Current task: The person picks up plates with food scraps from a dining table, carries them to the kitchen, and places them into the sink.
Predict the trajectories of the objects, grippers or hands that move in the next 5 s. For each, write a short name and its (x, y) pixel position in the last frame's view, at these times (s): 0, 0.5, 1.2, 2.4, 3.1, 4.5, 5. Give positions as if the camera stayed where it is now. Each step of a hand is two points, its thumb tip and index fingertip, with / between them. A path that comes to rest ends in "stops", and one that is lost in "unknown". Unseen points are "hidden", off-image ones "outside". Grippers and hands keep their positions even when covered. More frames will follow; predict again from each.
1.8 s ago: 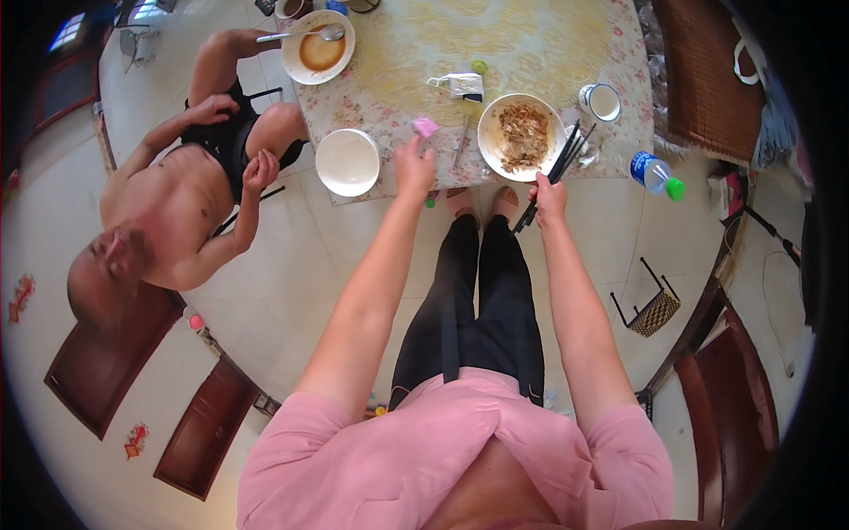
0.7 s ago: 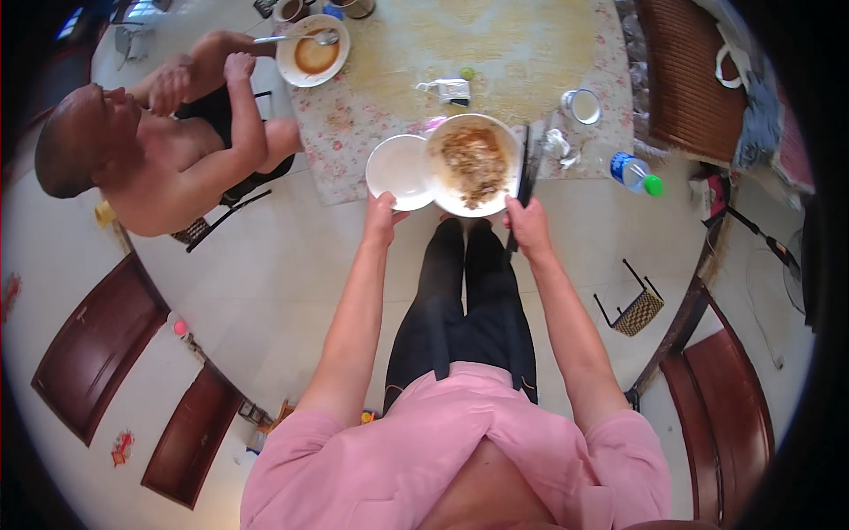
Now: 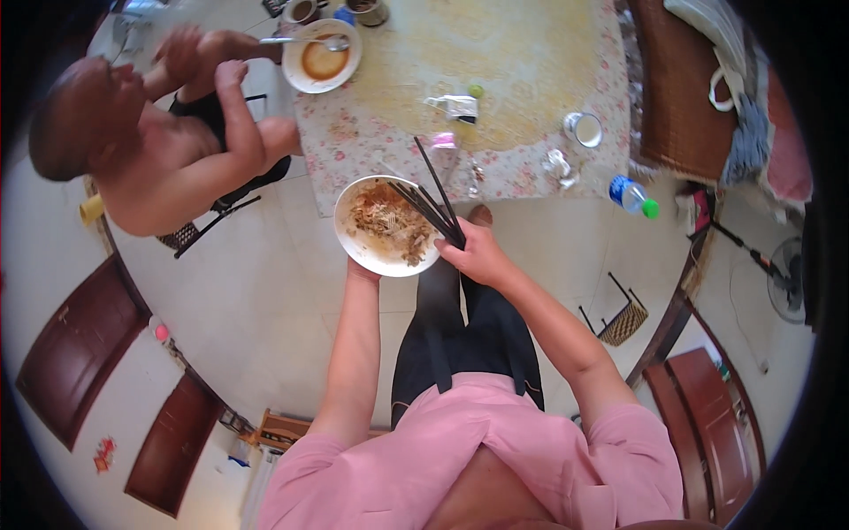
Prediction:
small plain white bowl: (379, 207) (350, 227) (356, 292) hidden hidden hidden hidden
white bowl with food scraps: (389, 225) (347, 267) (357, 330) (555, 300) (632, 383) (679, 399) (701, 380)
bunch of black chopsticks: (436, 212) (430, 126) (410, 89) (570, 396) (537, 449) (635, 423) (674, 396)
white bowl with brown sauce: (321, 56) (321, 56) (348, 69) (599, 406) (569, 445) (656, 424) (690, 401)
metal spoon: (314, 41) (314, 41) (341, 49) (609, 395) (577, 441) (660, 420) (693, 397)
left hand: (353, 214)/(378, 197) (313, 264)/(331, 240) (324, 324)/(338, 303) (584, 326)/(588, 315) (650, 389)/(643, 390) (686, 405)/(686, 403) (709, 387)/(707, 385)
right hand: (441, 241)/(444, 232) (417, 113)/(412, 128) (397, 83)/(396, 90) (568, 394)/(563, 392) (542, 445)/(540, 443) (637, 421)/(636, 420) (675, 395)/(674, 394)

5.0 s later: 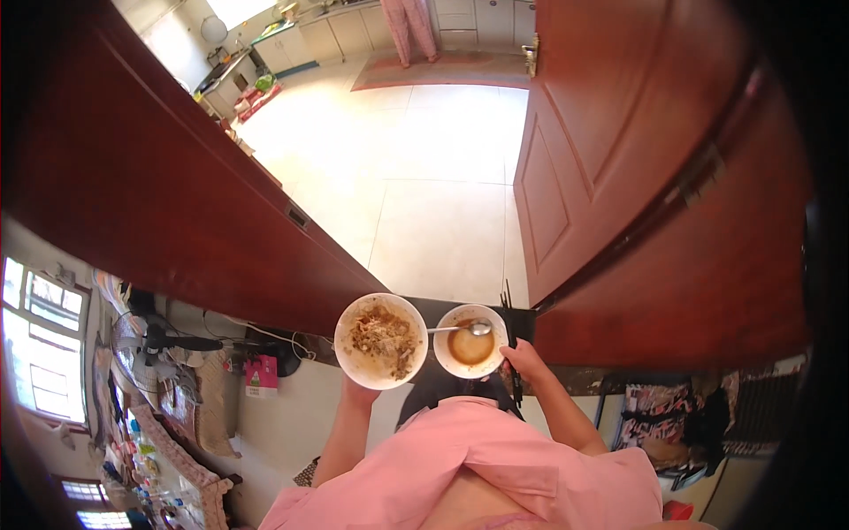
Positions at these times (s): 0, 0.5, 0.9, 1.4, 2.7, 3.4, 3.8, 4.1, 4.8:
white bowl with food scraps: (381, 341) (379, 210) (363, 151) (389, 85) (450, 10) outside outside stops
bunch of black chopsticks: (512, 344) (455, 157) (445, 70) (444, 11) outside outside outside outside outside
white bowl with brown sauce: (471, 341) (441, 187) (436, 103) (444, 34) outside outside outside outside (498, 7)
metal spoon: (462, 329) (436, 181) (428, 101) (439, 32) outside outside outside outside (491, 6)
left hand: (353, 338)/(374, 325) (355, 204)/(376, 196) (344, 148)/(359, 144) (372, 79)/(381, 80) (443, 5)/(450, 7) outside outside outside outside
right hand: (501, 349)/(501, 352) (491, 226)/(492, 231) (480, 148)/(482, 155) (478, 74)/(479, 77) (519, 29)/(519, 31) (515, 6)/(516, 8) (512, 9)/(513, 10) (513, 13)/(513, 14) (511, 25)/(511, 26)

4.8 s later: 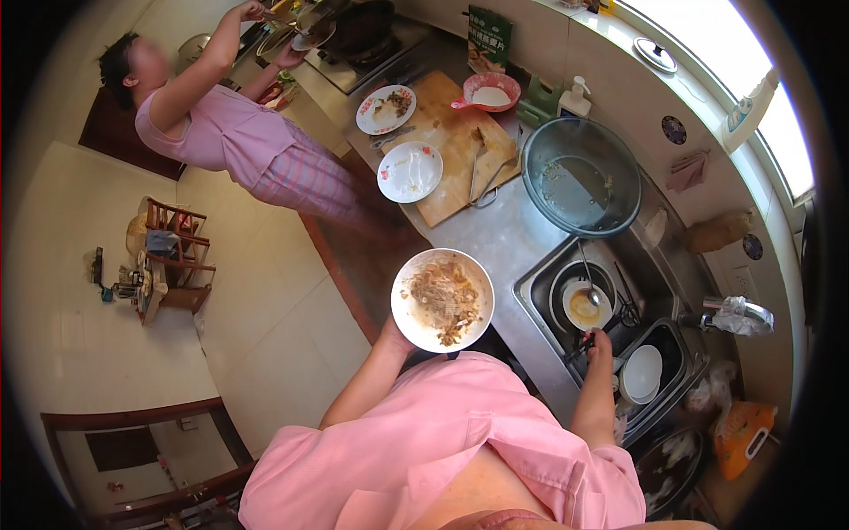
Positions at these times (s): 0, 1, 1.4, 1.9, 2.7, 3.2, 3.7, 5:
small plain white bowl: hidden hidden hidden (448, 287) (418, 310) (462, 303) (569, 314) (628, 313)
white bowl with food scraps: (442, 299) (463, 264) (476, 266) (455, 217) (477, 250) (469, 242) stops
bunch of black chopsticks: (586, 344) (574, 298) stops
white bowl with brown sauce: (586, 305) (577, 284) stops
metal spoon: (588, 278) (575, 263) stops
left hand: (414, 280)/(442, 274) (436, 255)/(456, 249) (462, 250)/(483, 241) (437, 279)/(457, 274) (398, 308)/(418, 305) (434, 292)/(446, 294) (476, 299)/(486, 305) (421, 308)/(436, 310)
right hand: (592, 328)/(590, 328) (587, 308)/(582, 308) (518, 276)/(512, 278) (499, 230)/(493, 234) (506, 261)/(502, 265) (498, 311)/(491, 312) (575, 343)/(571, 335) (588, 318)/(575, 314)

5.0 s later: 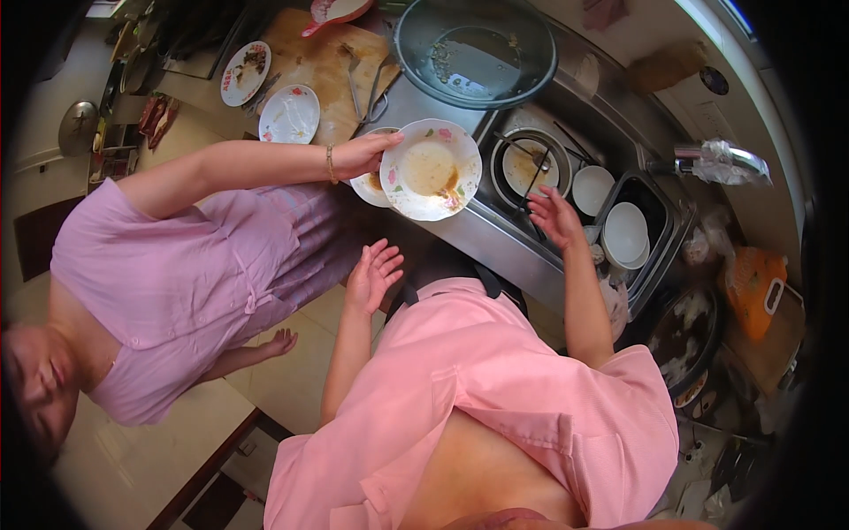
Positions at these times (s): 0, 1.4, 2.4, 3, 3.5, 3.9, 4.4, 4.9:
white floral deep plate: (431, 170) (552, 161) (560, 160) (569, 161) (560, 156) (530, 180) (487, 169) (468, 149)
left hand: (370, 248)/(387, 242) (526, 170)/(531, 160) (535, 168)/(541, 162) (542, 169)/(550, 163) (529, 166)/(537, 158) (489, 179)/(502, 180) (423, 161)/(450, 163) (367, 231)/(390, 223)

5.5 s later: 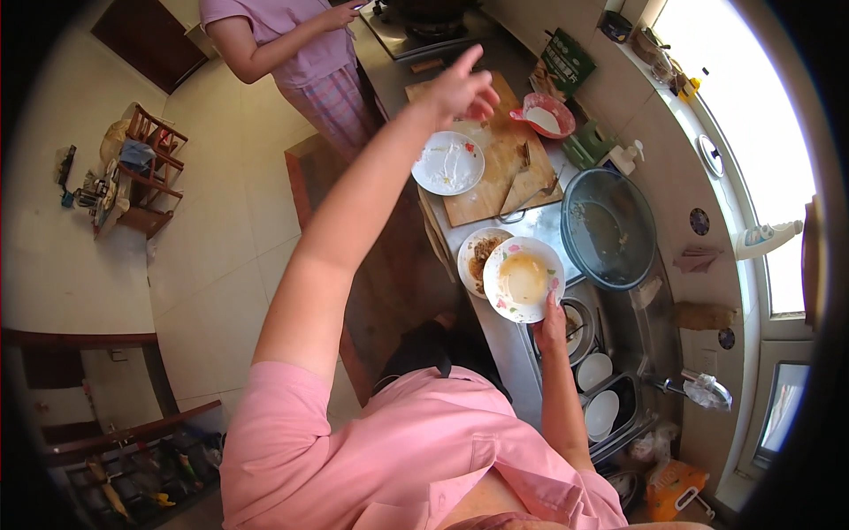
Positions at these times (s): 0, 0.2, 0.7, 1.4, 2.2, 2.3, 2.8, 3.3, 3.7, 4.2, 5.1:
white bowl with food scraps: (479, 260) (479, 260) (479, 260) (479, 260) (479, 260) (479, 260) (479, 260) (479, 260) (486, 254) (485, 242) (493, 255)
white floral deep plate: (524, 280) (520, 279) (514, 273) (525, 263) (526, 261) (528, 265) (537, 278) (544, 318) (539, 309) (526, 274) (551, 301)
left hand: (483, 82)/(473, 61) (436, 48)/(413, 33) (415, 266)/(422, 264) (387, 298)/(395, 299) (406, 311)/(413, 312) (408, 310)/(415, 312) (402, 309)/(410, 312) (438, 275)/(440, 277) (439, 268)/(443, 270) (427, 257)/(432, 258) (428, 265)/(433, 265)
right hand: (553, 292)/(542, 283) (547, 295)/(537, 285) (542, 290)/(534, 283) (549, 279)/(541, 276) (539, 284)/(551, 263) (540, 284)/(551, 264) (557, 298)/(546, 293) (553, 342)/(541, 339) (549, 333)/(536, 331) (528, 292)/(514, 294) (522, 338)/(516, 334)

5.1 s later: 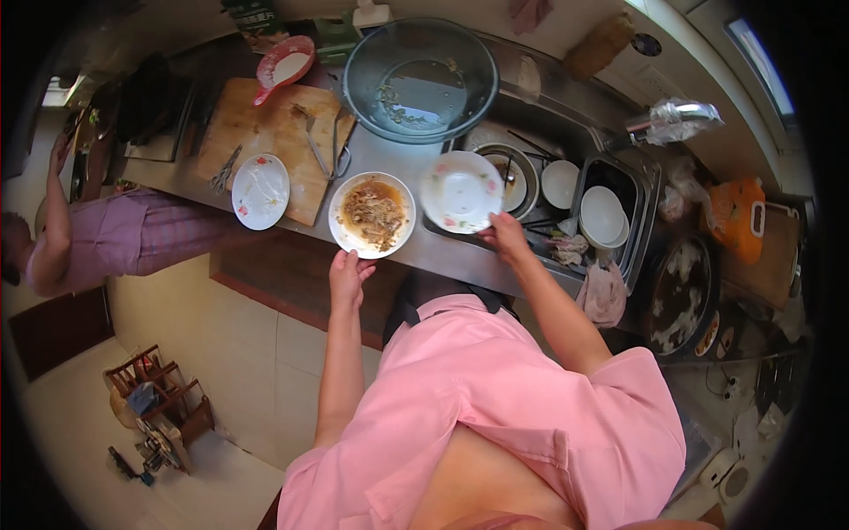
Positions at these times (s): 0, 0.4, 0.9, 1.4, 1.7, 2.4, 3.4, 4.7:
white bowl with food scraps: (371, 215) (383, 202) (391, 191) stops
bunch of black chopsticks: (509, 185) (509, 185) (509, 185) (509, 185) (508, 180) (527, 221) (518, 225) (518, 225)
white bowl with brown sauce: (508, 182) (508, 182) (508, 182) (508, 182) (508, 182) (499, 170) (496, 177) (359, 217)
white floral deep plate: (462, 192) (526, 184) (542, 150) (535, 143) stops
left hand: (355, 252)/(360, 246) (365, 239)/(371, 234) (426, 252)/(432, 255) (460, 179)/(458, 170) (445, 191)/(445, 187) (464, 216)/(463, 216) (448, 207)/(449, 207) (324, 253)/(318, 256)
right hand: (490, 216)/(483, 216) (537, 211)/(532, 210) (540, 184)/(535, 183) (534, 186)/(526, 188) (486, 210)/(487, 212) (511, 238)/(506, 243) (529, 229)/(523, 232) unknown

